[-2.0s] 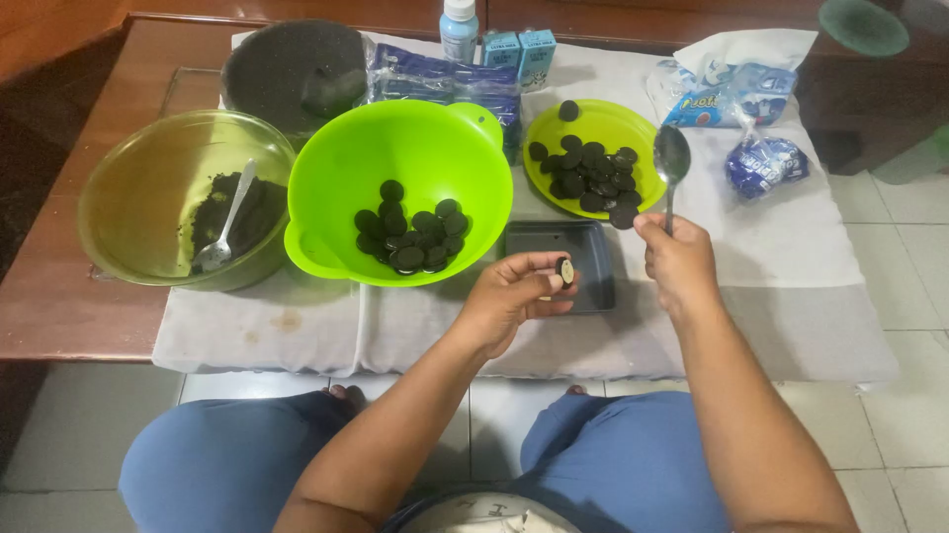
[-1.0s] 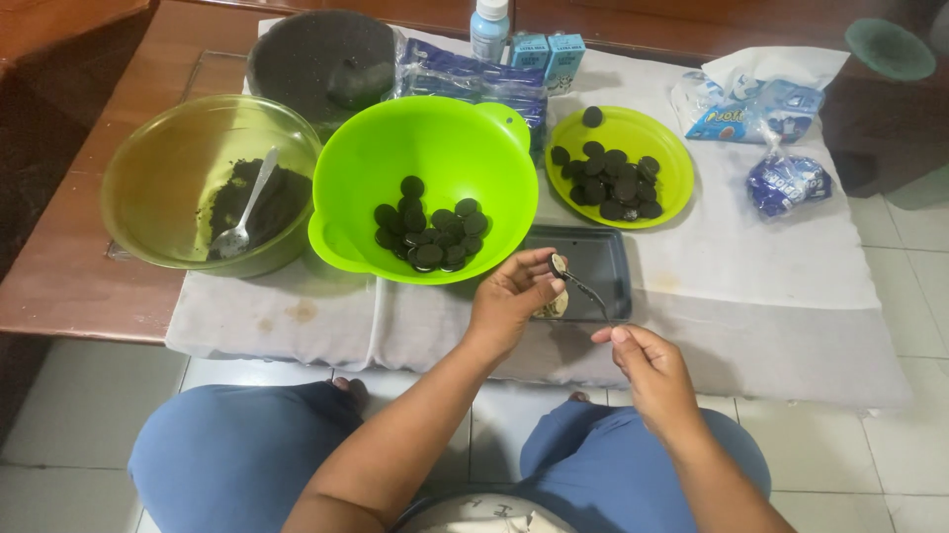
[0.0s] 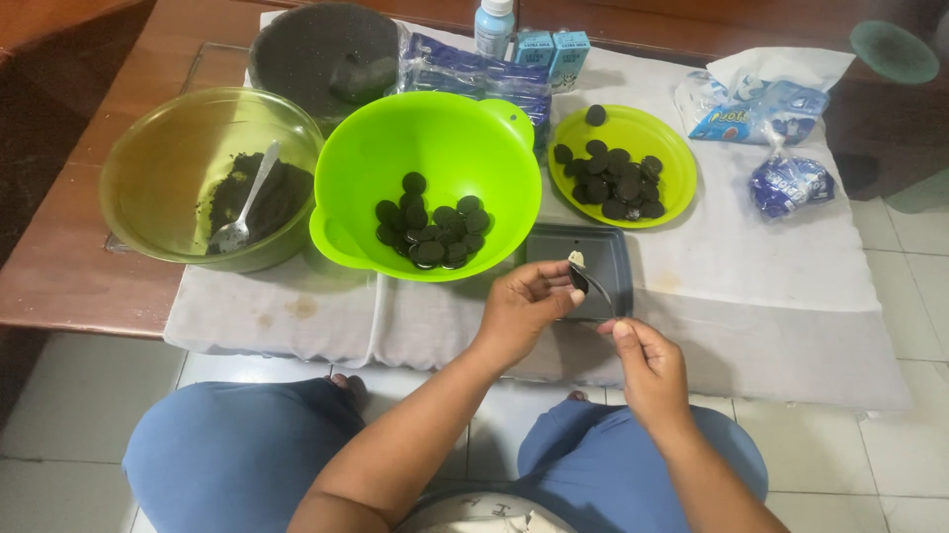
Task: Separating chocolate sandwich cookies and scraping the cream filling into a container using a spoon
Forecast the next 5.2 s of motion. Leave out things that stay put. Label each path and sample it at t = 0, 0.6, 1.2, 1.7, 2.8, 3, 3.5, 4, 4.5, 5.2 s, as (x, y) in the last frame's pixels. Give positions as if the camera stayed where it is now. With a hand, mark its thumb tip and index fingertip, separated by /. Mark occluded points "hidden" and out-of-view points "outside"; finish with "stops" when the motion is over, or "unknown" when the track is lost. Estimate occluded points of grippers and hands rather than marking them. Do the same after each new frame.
metal spoon: (599, 289) (593, 289) (595, 310) (597, 301) (617, 296) (637, 277) (685, 264) (677, 268) (657, 264) (713, 242)
chocolate cookie half with cream: (578, 280) (581, 291) (566, 280) (543, 292) (524, 299) (561, 305) hidden hidden hidden hidden
left hand: (579, 300)/(570, 264) (580, 312)/(574, 284) (567, 303)/(560, 277) (545, 311)/(547, 279) (528, 318)/(526, 288) (563, 327)/(567, 291) (624, 157)/(615, 155) (479, 104)/(478, 107) (414, 215)/(415, 202) (638, 249)/(636, 222)
right hand: (621, 329)/(600, 331) (617, 316)/(603, 337) (631, 334)/(620, 350) (626, 334)/(619, 329) (641, 329)/(633, 327) (658, 316)/(648, 313) (690, 308)/(679, 305) (685, 308)/(668, 302) (667, 304)/(651, 303) (650, 269)/(662, 248)

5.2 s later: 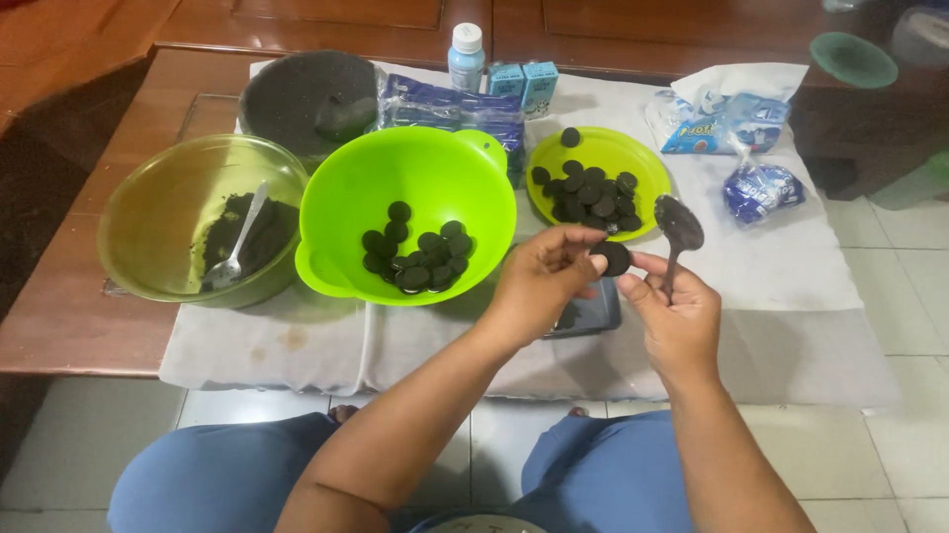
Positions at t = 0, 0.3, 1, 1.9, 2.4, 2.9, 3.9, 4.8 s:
metal spoon: (675, 249) (642, 255) (618, 257) (647, 167) (586, 302) (582, 305) (586, 304) (588, 298)
chocolate sandwich cookie: (609, 259) (605, 266) (601, 264) (553, 277) (549, 270) (548, 271) (563, 282) (558, 302)
left hand: (603, 259)/(600, 234) (613, 285)/(599, 256) (597, 280)/(592, 256) (555, 285)/(552, 265) (547, 292)/(544, 256) (557, 292)/(544, 258) (569, 305)/(562, 272) (556, 320)/(552, 281)
right hand: (618, 279)/(629, 258) (613, 285)/(619, 267) (614, 276)/(616, 289) (636, 197)/(635, 202) (616, 346)/(596, 345) (603, 343)/(588, 343) (610, 343)/(594, 345) (610, 337)/(594, 339)

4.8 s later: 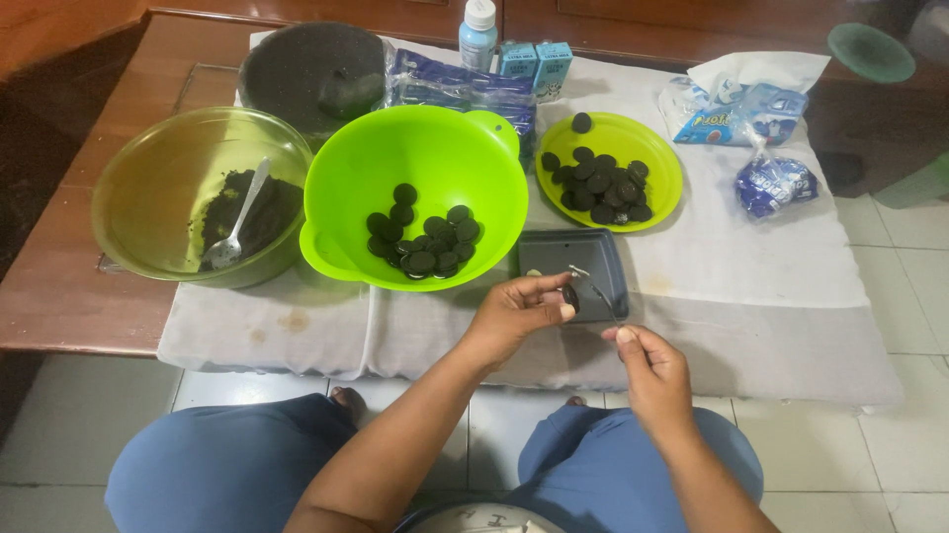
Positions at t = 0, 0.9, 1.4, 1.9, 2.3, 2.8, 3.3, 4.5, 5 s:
metal spoon: (601, 295) (599, 294) (639, 282) (658, 282) (647, 281) (639, 281) (657, 261) (602, 220) (677, 184)
chocolate sandwich cookie: (569, 298) (569, 305) (607, 209) hidden hidden hidden hidden hidden hidden
chocolate sandwich cookie: hidden hidden hidden hidden hidden hidden (480, 171) (579, 229) (576, 224)
left hand: (568, 316)/(564, 276) (564, 314)/(570, 277) (605, 228)/(615, 194) (615, 179)/(619, 139) (486, 143)/(480, 145) (469, 209)/(447, 196) (489, 166)/(470, 168) (588, 248)/(582, 226) (579, 241)/(576, 214)
right hand: (622, 335)/(605, 336) (624, 334)/(611, 333) (655, 323)/(635, 325) (671, 323)/(650, 322) (664, 324)/(643, 324) (656, 321)/(634, 323) (666, 297)/(637, 298) (586, 254)/(590, 237) (637, 226)/(635, 219)

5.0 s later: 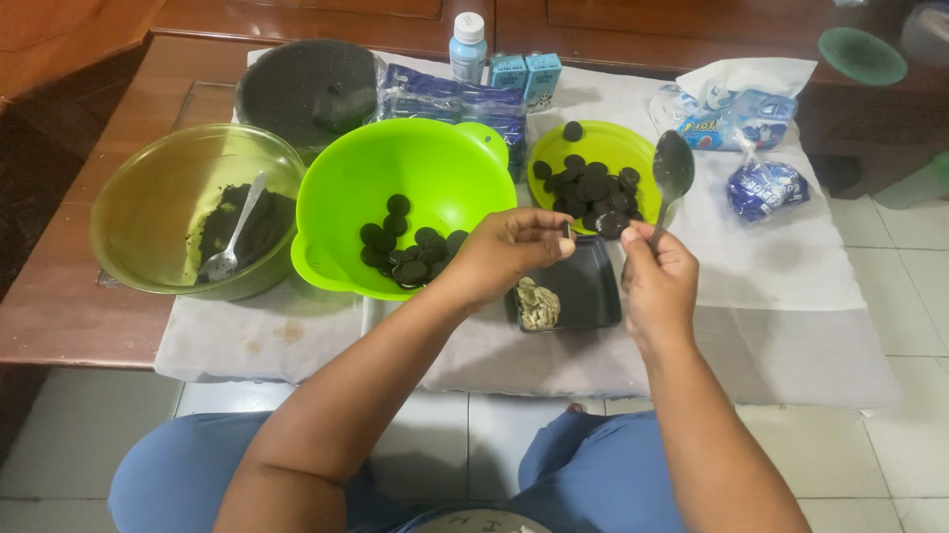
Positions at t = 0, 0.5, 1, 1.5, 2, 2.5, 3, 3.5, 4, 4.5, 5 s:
metal spoon: (666, 192) (676, 161) (660, 162) (588, 295) (573, 308) (580, 299) (579, 305) (594, 296) (585, 298) (593, 312) (599, 299)
chocolate sandwich cookie: (568, 232) (569, 277) (568, 289) (552, 285) (541, 280) (557, 290) (546, 275) (560, 290) (571, 298) (560, 298) (567, 290)
plain chocolate cookie half: (611, 224) (638, 195) hidden hidden hidden hidden hidden hidden hidden hidden hidden
left hand: (571, 249)/(568, 223) (569, 300)/(568, 254) (568, 310)/(568, 274) (550, 311)/(547, 272) (543, 304)/(537, 268) (561, 311)/(549, 280) (559, 298)/(544, 261) (568, 315)/(556, 281) (576, 316)/(568, 296) (571, 311)/(564, 299) (569, 305)/(566, 293)
right hand: (628, 234)/(626, 227) (654, 200)/(651, 199) (658, 197)/(651, 202) (614, 335)/(593, 338) (605, 349)/(589, 355) (608, 343)/(591, 347) (602, 344)/(584, 348) (616, 332)/(598, 342) (607, 330)/(595, 346) (615, 339)/(604, 351) (626, 332)/(612, 342)

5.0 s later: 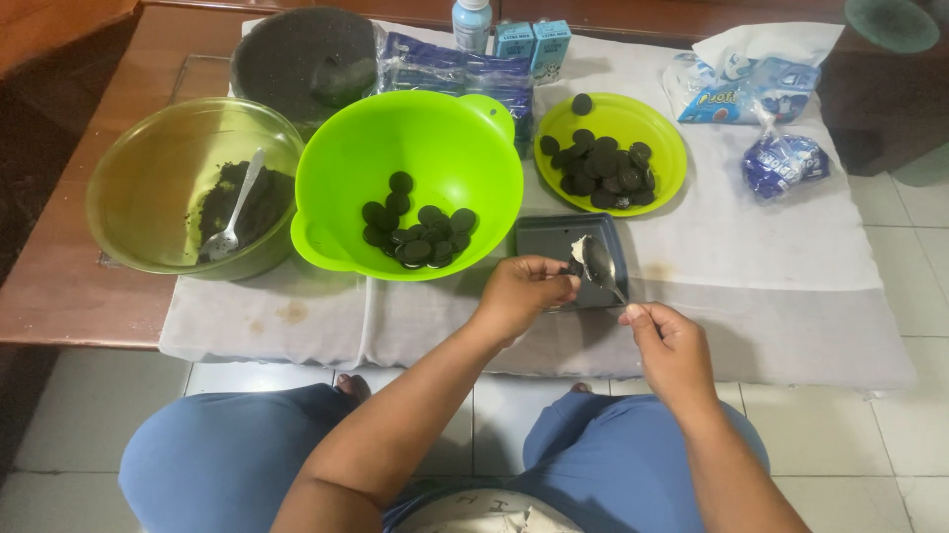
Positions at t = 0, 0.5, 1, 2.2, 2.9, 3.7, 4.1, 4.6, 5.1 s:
metal spoon: (607, 278) (610, 286) (606, 289) (642, 261) (627, 244) (615, 264) (608, 293) (617, 286) (618, 287)
chocolate sandwich cookie: hidden hidden hidden (520, 169) (612, 250) (590, 266) (576, 257) (554, 281) (570, 266)
left hand: (576, 285)/(573, 272) (629, 140)/(626, 136) (599, 121)/(585, 109) (511, 173)/(508, 154) (609, 266)/(601, 240) (592, 277)/(585, 260) (578, 265)/(572, 253) (552, 299)/(555, 271) (565, 275)/(566, 253)
right hand: (634, 312)/(619, 322) (643, 316)/(629, 327) (638, 322)/(630, 336) (636, 305)/(624, 301) (611, 283)/(613, 264) (635, 300)/(622, 293) (636, 325)/(626, 318) (646, 325)/(640, 308) (648, 323)/(639, 314)

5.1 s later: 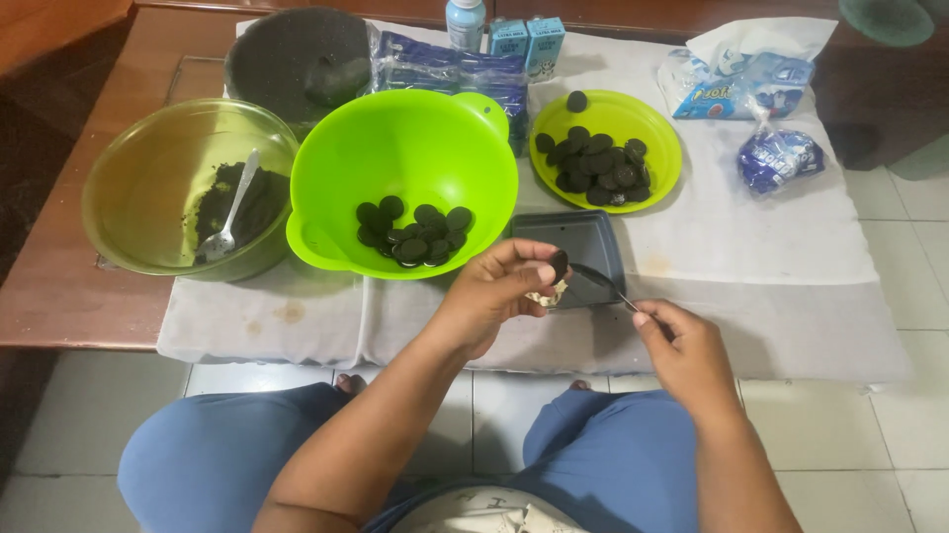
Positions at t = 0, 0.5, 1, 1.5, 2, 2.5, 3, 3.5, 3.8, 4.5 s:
metal spoon: (609, 286) (660, 259) (670, 248) (640, 250) (651, 245) (654, 205) (656, 217) (680, 135) (658, 110) (585, 272)
chocolate sandwich cookie: (558, 265) (609, 133) (621, 118) stops
chocolate sandwich cookie: hidden hidden hidden hidden hidden (584, 215) (611, 241) (581, 250) (562, 254) (554, 243)
left hand: (553, 274)/(555, 252) (611, 146)/(604, 126) (505, 105)/(502, 107) (394, 209)/(386, 201) (397, 207)/(394, 197) (579, 213)/(579, 207) (598, 239)/(601, 231) (580, 249)/(584, 233) (562, 264)/(560, 240) (561, 265)/(545, 226)
right hand: (640, 322)/(630, 313) (675, 299)/(664, 293) (684, 298)/(666, 287) (659, 296)/(643, 288) (667, 290)/(644, 289) (609, 250)/(617, 223) (618, 253)/(621, 237) (649, 179)/(650, 181) (658, 136)/(647, 150) (613, 317)/(598, 308)

